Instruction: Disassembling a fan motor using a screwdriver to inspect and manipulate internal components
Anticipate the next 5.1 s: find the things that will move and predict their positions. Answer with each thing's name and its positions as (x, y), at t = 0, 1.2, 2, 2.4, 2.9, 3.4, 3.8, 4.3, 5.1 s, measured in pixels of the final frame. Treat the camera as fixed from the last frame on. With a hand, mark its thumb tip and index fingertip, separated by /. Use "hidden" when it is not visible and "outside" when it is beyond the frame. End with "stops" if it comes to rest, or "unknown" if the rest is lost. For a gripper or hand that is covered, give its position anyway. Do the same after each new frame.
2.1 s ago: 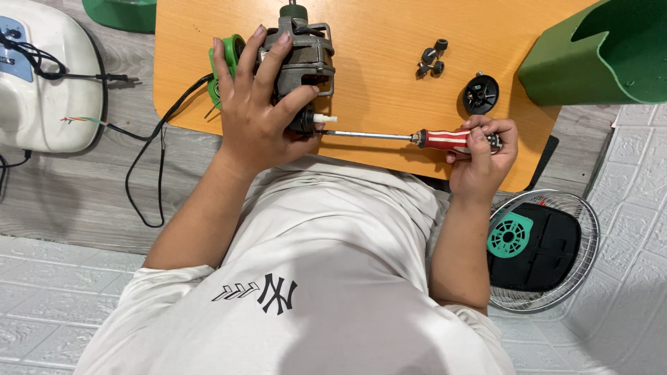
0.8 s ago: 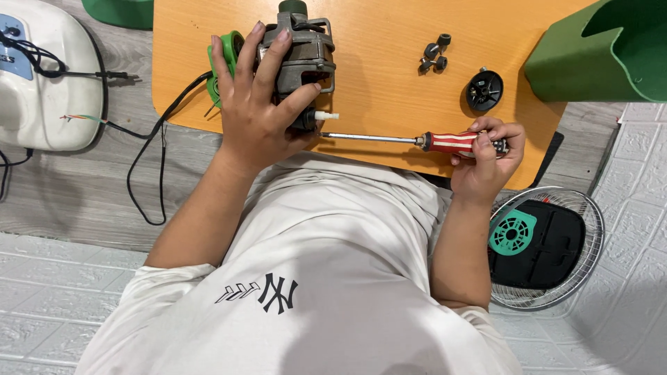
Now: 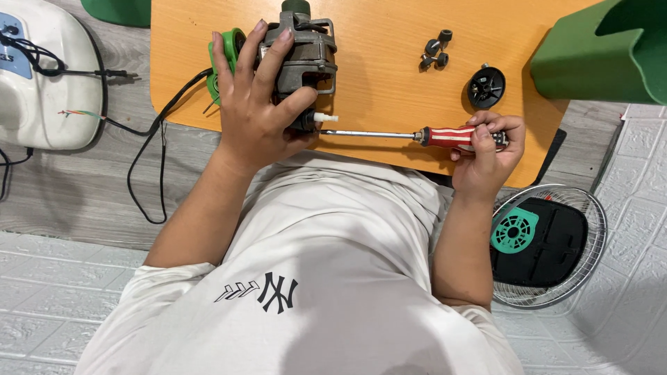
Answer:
screwdriver with flag-patterned handle: (423, 136) (424, 139) (424, 150) (425, 158) (425, 158) (429, 162) (429, 164) (433, 159) (432, 167)
left hand: (325, 115)/(310, 92) (330, 116)/(308, 91) (329, 114)/(305, 91) (337, 114)/(316, 88) (329, 119)/(321, 86) (329, 122)/(326, 85) (324, 118)/(325, 86) (323, 119)/(325, 83) (328, 121)/(327, 79)
right hand: (481, 128)/(494, 129) (485, 134)/(499, 135) (482, 155)/(502, 150) (464, 193)/(503, 178) (535, 194)/(535, 144) (485, 198)/(521, 180) (550, 221)/(524, 151) (494, 198)/(520, 181) (536, 198)/(562, 155)

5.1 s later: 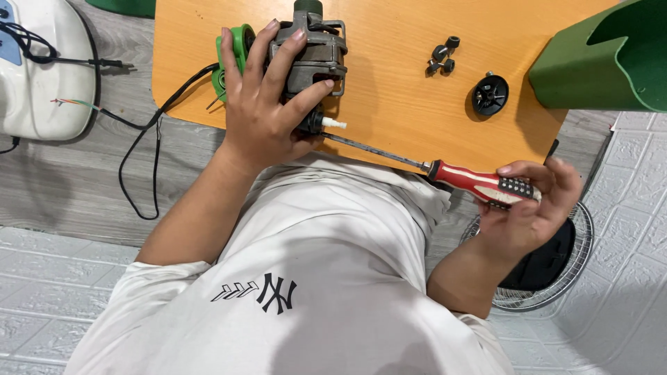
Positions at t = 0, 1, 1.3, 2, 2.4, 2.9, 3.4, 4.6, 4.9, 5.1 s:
screwdriver with flag-patterned handle: (431, 170) (429, 169) (430, 171) (430, 174) (433, 169) (435, 161) (449, 154) (427, 108) stops
left hand: (329, 120)/(333, 79) (326, 117)/(332, 83) (324, 119)/(332, 85) (326, 118)/(331, 85) (325, 119)/(332, 85) (332, 115)/(330, 85) (339, 116)/(334, 87) (353, 122)/(339, 76) (344, 112)/(338, 77) (336, 101)/(337, 77)
right hand: (532, 204)/(557, 163) (517, 201)/(503, 169) (474, 207)/(524, 178) (472, 210)/(524, 197) (471, 202)/(524, 187) (488, 183)/(520, 171) (506, 171)/(529, 160) (330, 164)/(350, 108) (326, 141)/(342, 112) (331, 141)/(343, 108)

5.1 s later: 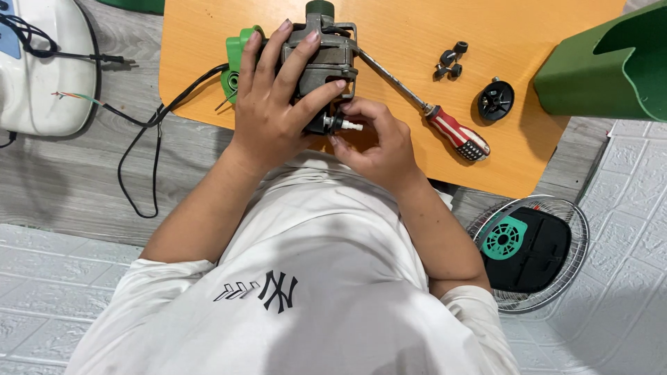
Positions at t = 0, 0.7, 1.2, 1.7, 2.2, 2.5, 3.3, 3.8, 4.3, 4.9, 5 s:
screwdriver with flag-patterned handle: (431, 110) (431, 110) (431, 110) (427, 111) (448, 129) (466, 152) (440, 144) (441, 146) (440, 147) (444, 158) (445, 157)
left hand: (342, 101)/(344, 77) (348, 106)/(346, 76) (351, 116)/(343, 91) (352, 122)/(333, 93) (352, 122)/(336, 93) (349, 118)/(342, 96) (352, 121)/(331, 97) stops
right hand: (336, 141)/(350, 108) (334, 140)/(349, 112) (430, 132)/(452, 120) (442, 145)/(468, 133) (489, 160)/(520, 153) (523, 162)/(545, 150) (502, 148)/(521, 138) (502, 157)/(522, 147) (501, 155)/(521, 148) (507, 185)/(553, 159) (499, 183)/(541, 156)

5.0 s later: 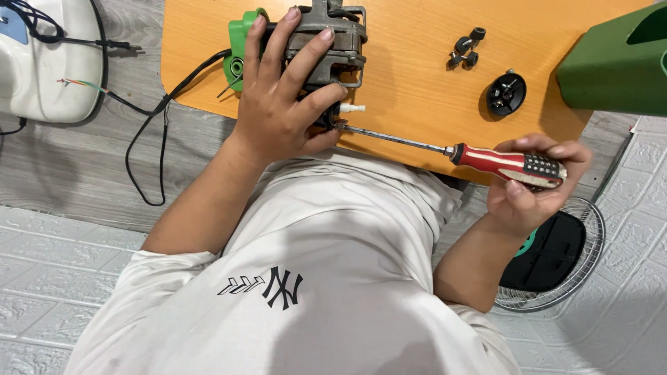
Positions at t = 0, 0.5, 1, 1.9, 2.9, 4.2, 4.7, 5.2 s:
screwdriver with flag-patterned handle: (455, 153) (456, 154) (471, 142) (443, 111) stops
left hand: (353, 113)/(340, 86) (352, 115)/(341, 88) (363, 119)/(350, 85) (367, 120)/(358, 73) (369, 124)/(361, 72) (359, 116)/(356, 73) stops
right hand: (512, 181)/(560, 154) (514, 179)/(557, 170) (524, 166)/(564, 162) (376, 149)/(387, 129) (350, 133)/(354, 118) (506, 120)/(514, 110) (471, 117)/(497, 103) (330, 132)/(343, 97)

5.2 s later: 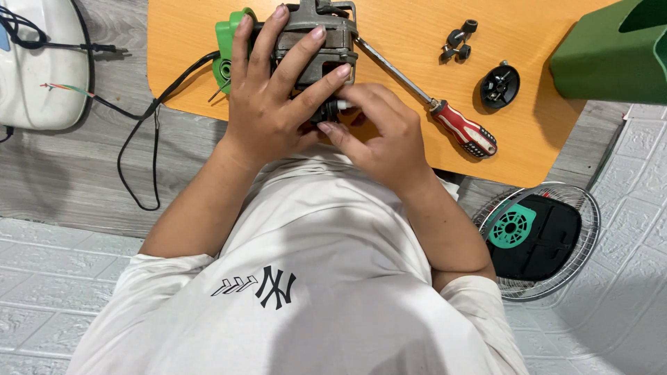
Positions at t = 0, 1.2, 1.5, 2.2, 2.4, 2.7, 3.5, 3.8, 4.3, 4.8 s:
gray fan motor with green bracket: (315, 43) (331, 43) stops
white plastic gear shaft: (343, 105) (400, 175) (397, 176) (390, 178) (386, 173) (375, 192) (401, 180) (394, 175) (392, 175) (390, 180)
black plastic gearbox cover: (332, 109) (402, 177) (418, 180) (419, 181) (460, 176) (544, 143) (529, 136) stops
left hand: (353, 112)/(352, 65) (383, 175)/(382, 164) (377, 180)/(370, 168) (389, 178)/(385, 168) (375, 170)/(370, 166) (367, 192)/(367, 183) (389, 182)/(397, 172) (389, 179)/(399, 145) (397, 183)/(401, 147) (393, 192)/(413, 150)
right hand: (325, 129)/(337, 93) (382, 200)/(398, 170) (399, 197)/(420, 168) (396, 201)/(419, 170) (441, 191)/(465, 162) (512, 142)/(549, 126) (409, 192)/(415, 175) (408, 191)/(410, 184) (392, 192)/(401, 186) (385, 201)/(405, 161)

